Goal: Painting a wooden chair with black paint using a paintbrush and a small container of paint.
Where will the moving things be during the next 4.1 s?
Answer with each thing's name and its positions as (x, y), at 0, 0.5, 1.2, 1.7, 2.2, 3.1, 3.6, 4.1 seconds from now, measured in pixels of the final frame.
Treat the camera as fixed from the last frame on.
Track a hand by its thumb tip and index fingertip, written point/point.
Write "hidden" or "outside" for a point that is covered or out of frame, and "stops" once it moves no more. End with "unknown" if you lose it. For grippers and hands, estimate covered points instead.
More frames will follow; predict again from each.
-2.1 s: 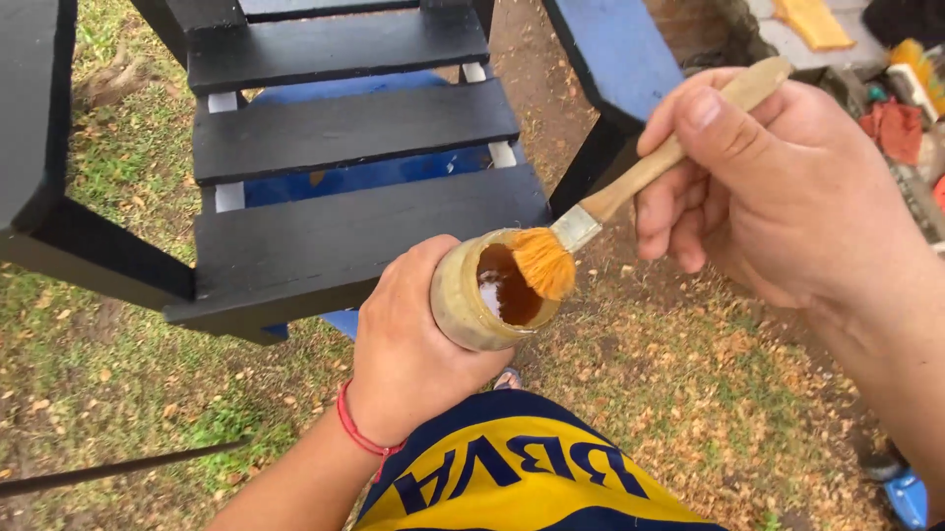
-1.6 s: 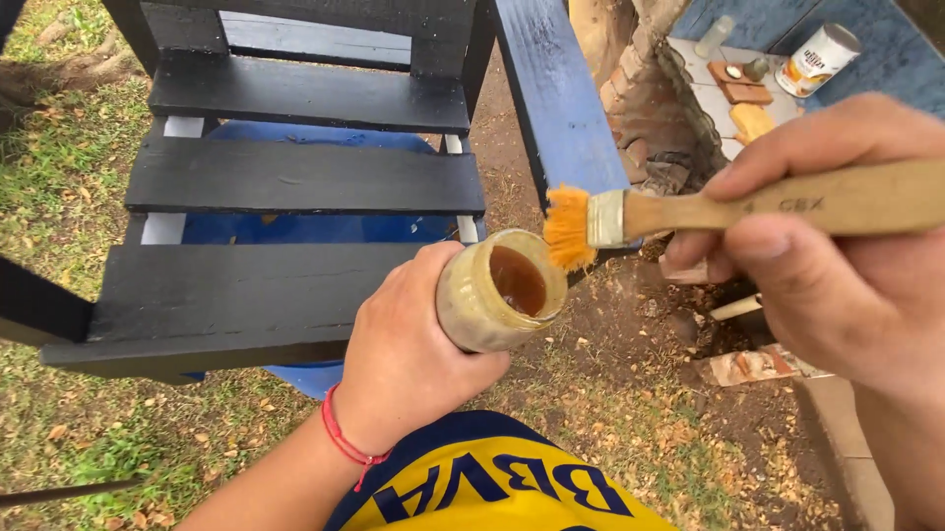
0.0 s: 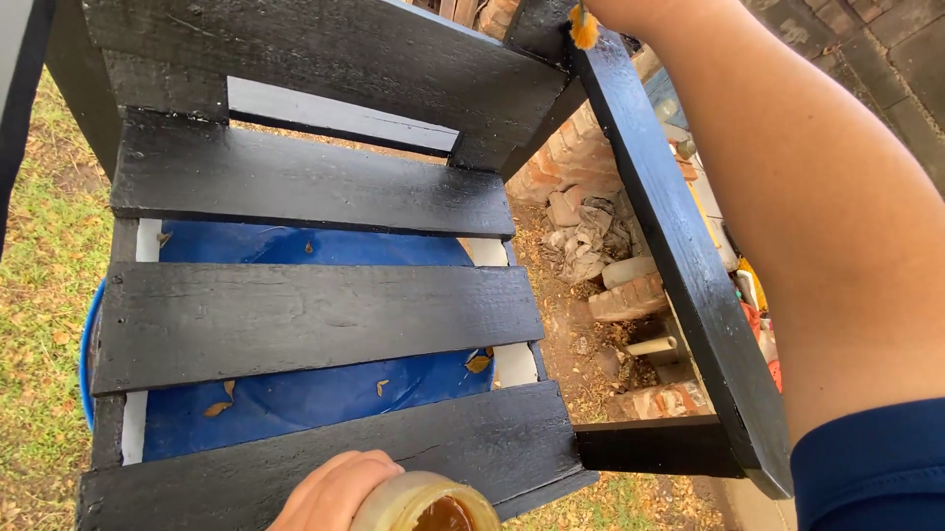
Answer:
wooden paintbrush with orange bristles: hidden hidden (598, 94) (590, 114) (604, 139) (591, 141) (617, 163) (672, 249)
small jar of brown varnish: (428, 509) (429, 501) outside outside outside outside outside outside
left hand: (451, 519)/(408, 463) (436, 510)/(402, 460) outside/(396, 492) outside/(392, 503) outside/(388, 513) outside outside outside

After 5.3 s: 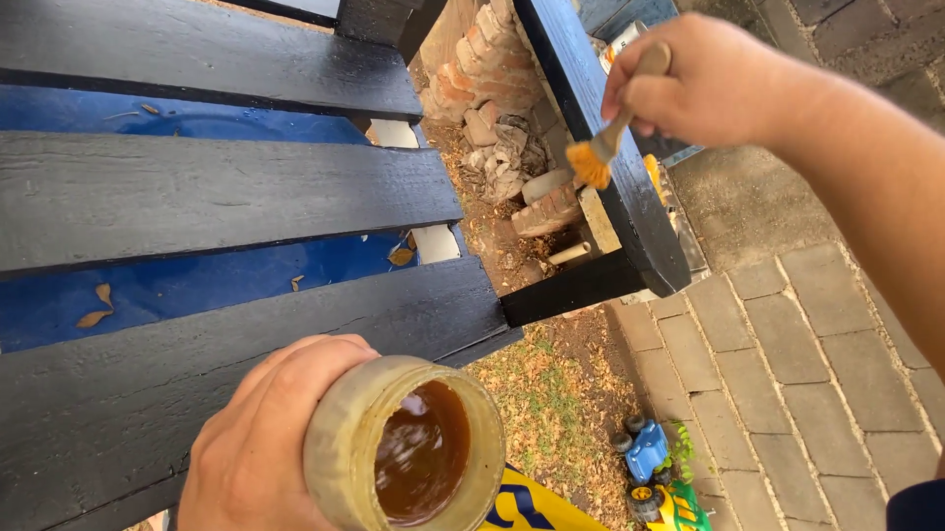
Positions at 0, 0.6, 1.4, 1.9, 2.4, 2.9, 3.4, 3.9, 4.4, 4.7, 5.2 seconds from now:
wooden paintbrush with orange bristles: (620, 121) (631, 170) (621, 229) (599, 149) (637, 200) (704, 339) (665, 347) (625, 350) (674, 344) (685, 332) (679, 335)
small jar of brown varnish: (406, 445) (400, 448) (399, 452) (409, 474) (423, 489) (436, 503) (373, 510) (305, 475) (385, 494) (377, 486) (403, 459)
left hand: (405, 433)/(369, 355) (412, 449)/(360, 355) (429, 449)/(362, 351) (450, 474)/(382, 371) (457, 493)/(404, 382) (493, 507)/(444, 400) outside/(400, 409) (362, 528)/(362, 401) (442, 523)/(423, 413) (433, 520)/(406, 402) (452, 487)/(422, 374)
right hand: (634, 87)/(622, 129) (605, 138)/(625, 171) (605, 254)/(629, 258) (599, 180)/(595, 170) (623, 211)/(631, 212) (739, 372)/(690, 344) (674, 358)/(670, 357) (622, 369)/(605, 349) (688, 359)/(666, 334) (684, 346)/(677, 329) (684, 348)/(661, 337)

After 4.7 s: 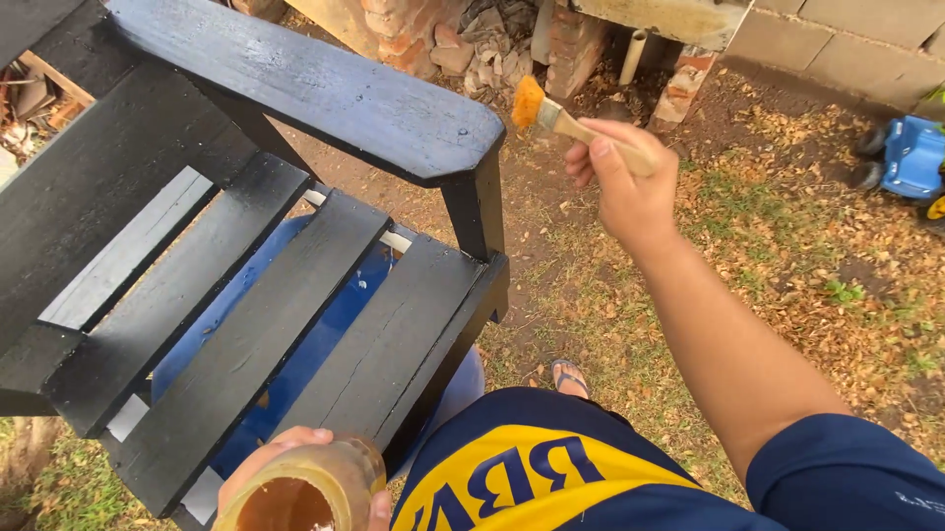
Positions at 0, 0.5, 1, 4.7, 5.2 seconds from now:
wooden paintbrush with orange bristles: (579, 131) (584, 134) (573, 157) outside (263, 4)
small jar of brown varnish: (300, 493) (317, 464) (350, 450) (615, 330) (643, 360)
left hand: (385, 479)/(302, 428) (397, 447)/(314, 397) (428, 434)/(348, 390) (667, 329)/(611, 362) (661, 362)/(620, 377)
right hand: (590, 144)/(570, 135) (597, 143)/(572, 153) (598, 158)/(572, 176) (437, 5)/(448, 22) (264, 21)/(290, 5)

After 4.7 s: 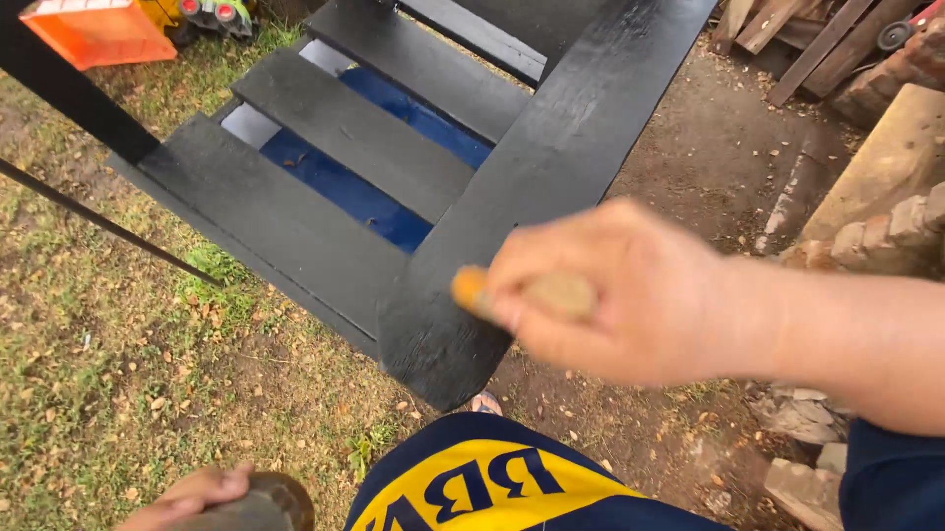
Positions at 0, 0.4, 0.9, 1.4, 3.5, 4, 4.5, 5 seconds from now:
wooden paintbrush with orange bristles: (517, 296) (574, 85) (462, 214) outside outside (746, 482) (818, 413) (920, 326)
small jar of brown varnish: (248, 509) outside outside outside outside outside (755, 530) (710, 384)
left hand: outside/(201, 498) outside/(185, 507) outside/(98, 523) outside outside outside outside/(751, 470) (750, 414)/(701, 343)
right hand: (492, 307)/(491, 324) (546, 89)/(595, 117) (438, 216)/(454, 220) outside outside (738, 484)/(736, 485) (832, 421)/(816, 412) outside/(944, 321)

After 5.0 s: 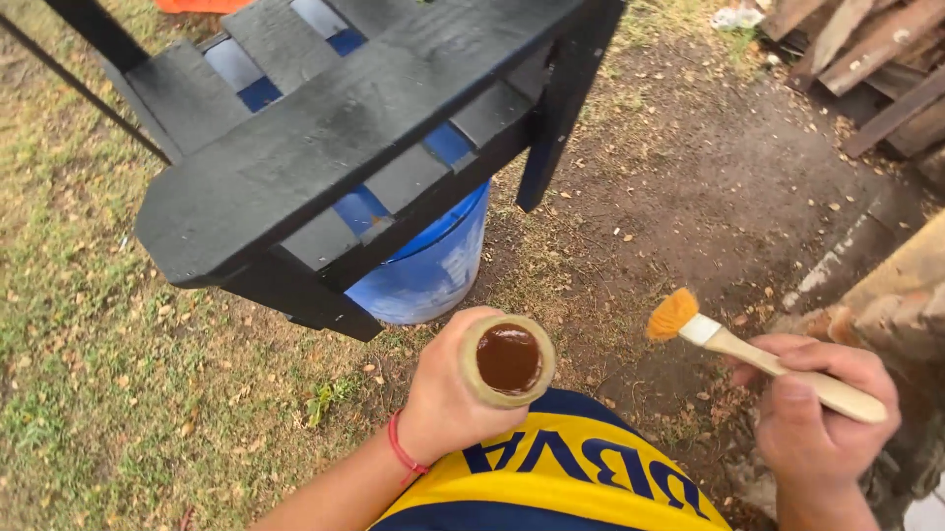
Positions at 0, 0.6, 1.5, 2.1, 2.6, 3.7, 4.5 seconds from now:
wooden paintbrush with orange bristles: (756, 358) (728, 190) (774, 166) (672, 187) (658, 203) (677, 170) (705, 171)
small jar of brown varnish: (506, 361) (537, 267) (576, 240) (572, 266) (576, 266) (583, 255) (601, 248)
left hand: (537, 401)/(510, 320) (576, 286)/(528, 227) (613, 253)/(548, 212) (609, 284)/(544, 242) (616, 281)/(548, 243) (612, 273)/(553, 233) (632, 272)/(572, 223)
right hand: (784, 377)/(786, 359) (768, 197)/(747, 181) (824, 133)/(770, 160) (667, 196)/(660, 185) (643, 202)/(653, 201) (668, 167)/(662, 164) (736, 145)/(721, 148)

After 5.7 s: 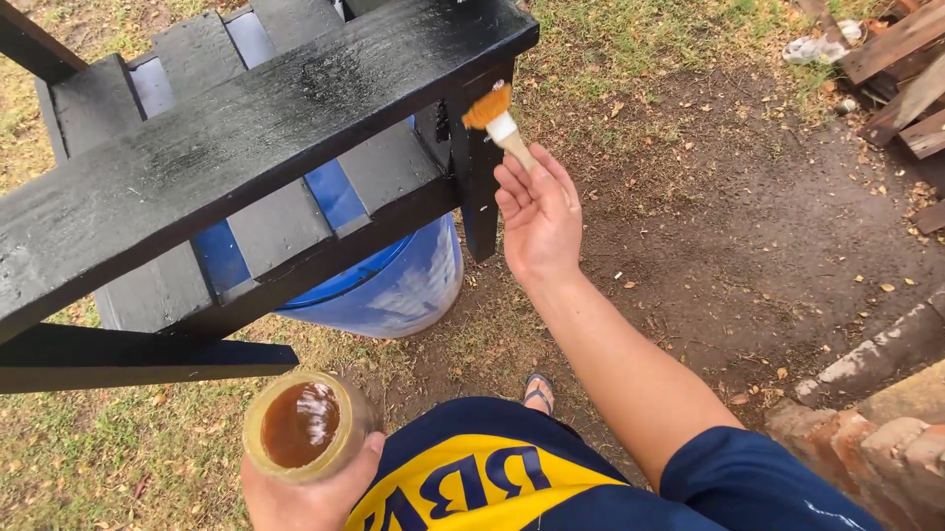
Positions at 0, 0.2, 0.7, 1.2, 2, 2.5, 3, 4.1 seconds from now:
wooden paintbrush with orange bristles: (515, 146) (543, 145) (532, 156) (530, 193) (503, 146) (516, 227) (421, 461) (330, 399)
small jar of brown varnish: (307, 425) (306, 426) (299, 434) (296, 444) (290, 464) (293, 448) (341, 411) (347, 420)
left hand: (384, 440)/(311, 393) (385, 439)/(310, 386) (380, 444)/(302, 390) (376, 454)/(302, 388) (368, 465)/(301, 399) (367, 448)/(300, 392) (387, 434)/(311, 376) (379, 435)/(314, 384)
right hand: (533, 169)/(533, 147) (565, 169)/(561, 148) (552, 177)/(548, 154) (538, 205)/(531, 189) (509, 182)/(494, 170) (520, 241)/(516, 227) outside/(395, 461) (311, 393)/(318, 373)

